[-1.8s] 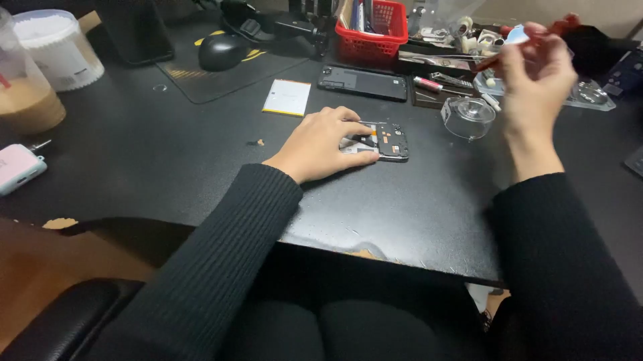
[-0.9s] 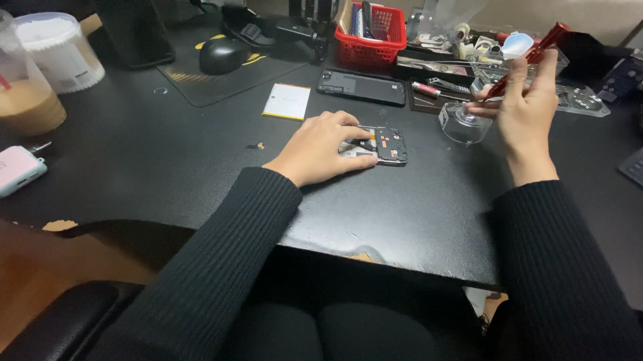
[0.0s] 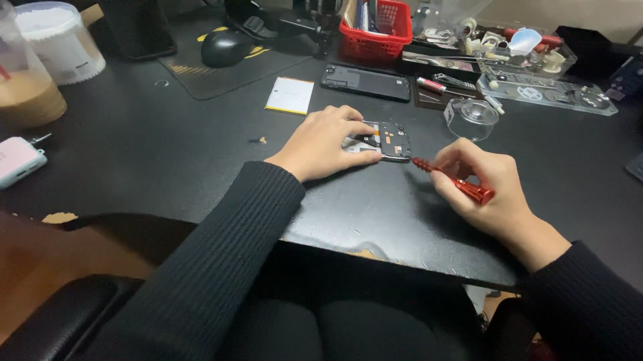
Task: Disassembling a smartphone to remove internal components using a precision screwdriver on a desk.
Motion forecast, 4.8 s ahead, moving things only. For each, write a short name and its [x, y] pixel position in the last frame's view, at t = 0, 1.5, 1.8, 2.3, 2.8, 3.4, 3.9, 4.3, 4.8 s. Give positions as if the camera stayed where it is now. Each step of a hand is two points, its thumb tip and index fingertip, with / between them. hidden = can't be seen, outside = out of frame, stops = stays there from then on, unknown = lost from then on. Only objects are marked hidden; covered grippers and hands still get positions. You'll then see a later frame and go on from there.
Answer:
red precision screwdriver: [450, 178] [448, 162] [478, 117] [490, 109] [495, 106] stops
small black plastic board cover: [395, 141] [397, 141] [411, 103] [393, 55] hidden hidden hidden hidden [408, 87]
left hand: [379, 157]/[372, 132] [383, 155]/[375, 121] [399, 115]/[391, 92] [374, 66]/[377, 66] [379, 64]/[375, 62] [375, 73]/[376, 73] [393, 62]/[384, 64] [388, 71]/[384, 70] [383, 73]/[389, 76]
right hand: [430, 175]/[434, 166] [428, 158]/[413, 135] [475, 112]/[459, 109] [490, 101]/[461, 91] [493, 100]/[466, 86] [498, 98]/[469, 85] stops

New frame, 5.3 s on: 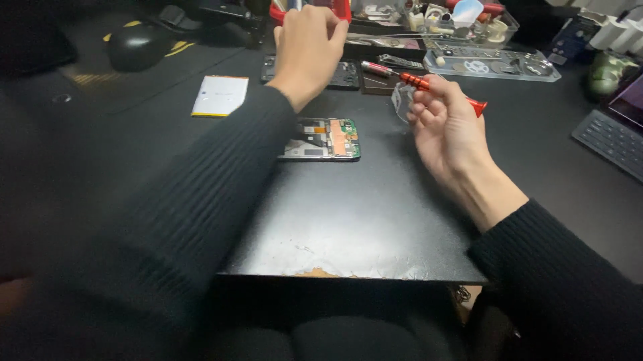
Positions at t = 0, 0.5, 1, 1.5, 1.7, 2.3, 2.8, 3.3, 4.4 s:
red precision screwdriver: [439, 90] [396, 66] [412, 63] [408, 73] [403, 81] [396, 97] [411, 99] [419, 128] [396, 188]
left hand: [343, 19]/[343, 38] [335, 167]/[314, 109] [340, 138]/[305, 75] [325, 134]/[327, 124] [322, 179]/[325, 108] [339, 163]/[323, 111] [339, 161]/[321, 111] [342, 161]/[322, 114] [339, 157]/[318, 116]
right hand: [427, 81]/[428, 82] [392, 55]/[377, 64] [407, 51]/[395, 62] [402, 59]/[392, 72] [394, 69]/[428, 42] [390, 84]/[401, 55] [421, 57]/[403, 73] [432, 110]/[440, 109] [397, 200]/[377, 195]

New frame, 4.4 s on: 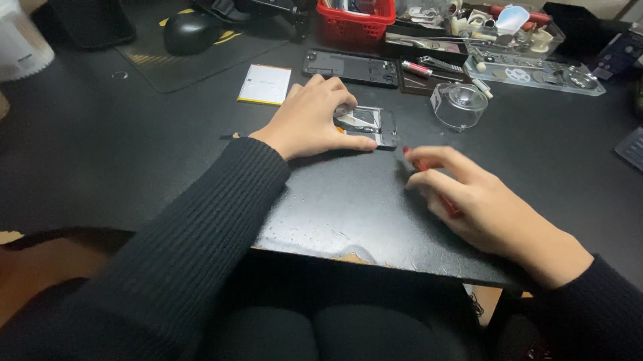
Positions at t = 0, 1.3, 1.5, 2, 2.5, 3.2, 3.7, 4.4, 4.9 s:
red precision screwdriver: [432, 183] [434, 182] [433, 181] [459, 68] [448, 61] [431, 68] [409, 62] [409, 55] [403, 56]
right hand: [431, 195]/[412, 188] [428, 192]/[424, 194] [430, 190]/[424, 194] [454, 54]/[495, 35] [454, 47]/[482, 37] [432, 57]/[458, 40] [407, 57]/[430, 35] [396, 61]/[427, 12] [400, 64]/[411, 14]

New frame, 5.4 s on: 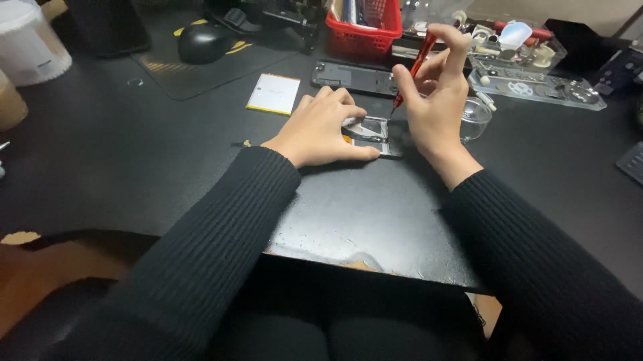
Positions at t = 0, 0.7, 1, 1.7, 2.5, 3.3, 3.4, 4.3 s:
right hand: [398, 63]/[431, 34] [404, 72]/[429, 31] [416, 73]/[433, 29] [405, 75]/[437, 30] stops

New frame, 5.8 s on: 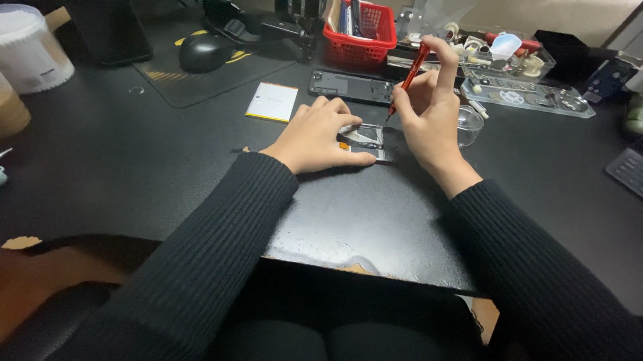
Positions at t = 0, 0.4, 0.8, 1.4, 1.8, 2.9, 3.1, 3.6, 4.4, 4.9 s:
red precision screwdriver: [408, 80] [408, 81] [412, 83] [407, 80] [406, 79] [413, 76] [424, 71] [415, 78] [410, 80] [410, 79]
right hand: [396, 88]/[426, 41] [397, 92]/[424, 44] [394, 88]/[434, 49] [395, 91]/[422, 42] [401, 92]/[419, 41] [410, 89]/[434, 37] [420, 80]/[452, 32] [408, 88]/[437, 40] [403, 90]/[428, 42] [402, 92]/[426, 41]

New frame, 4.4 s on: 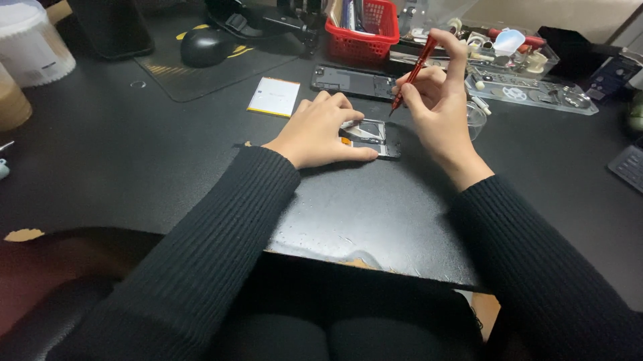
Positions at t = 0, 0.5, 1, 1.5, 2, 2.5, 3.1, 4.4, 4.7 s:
left hand: [376, 156]/[362, 119] [377, 155]/[362, 117] [376, 156]/[362, 119] [377, 156]/[362, 118] [377, 156]/[362, 117] [377, 154]/[363, 119] [377, 154]/[363, 117] [377, 154]/[363, 119] [379, 155]/[368, 107]
right hand: [405, 84]/[431, 36] [404, 86]/[429, 35] [394, 88]/[431, 37] [402, 87]/[430, 32] [393, 91]/[429, 37] [403, 92]/[431, 34] [399, 88]/[432, 35] stops

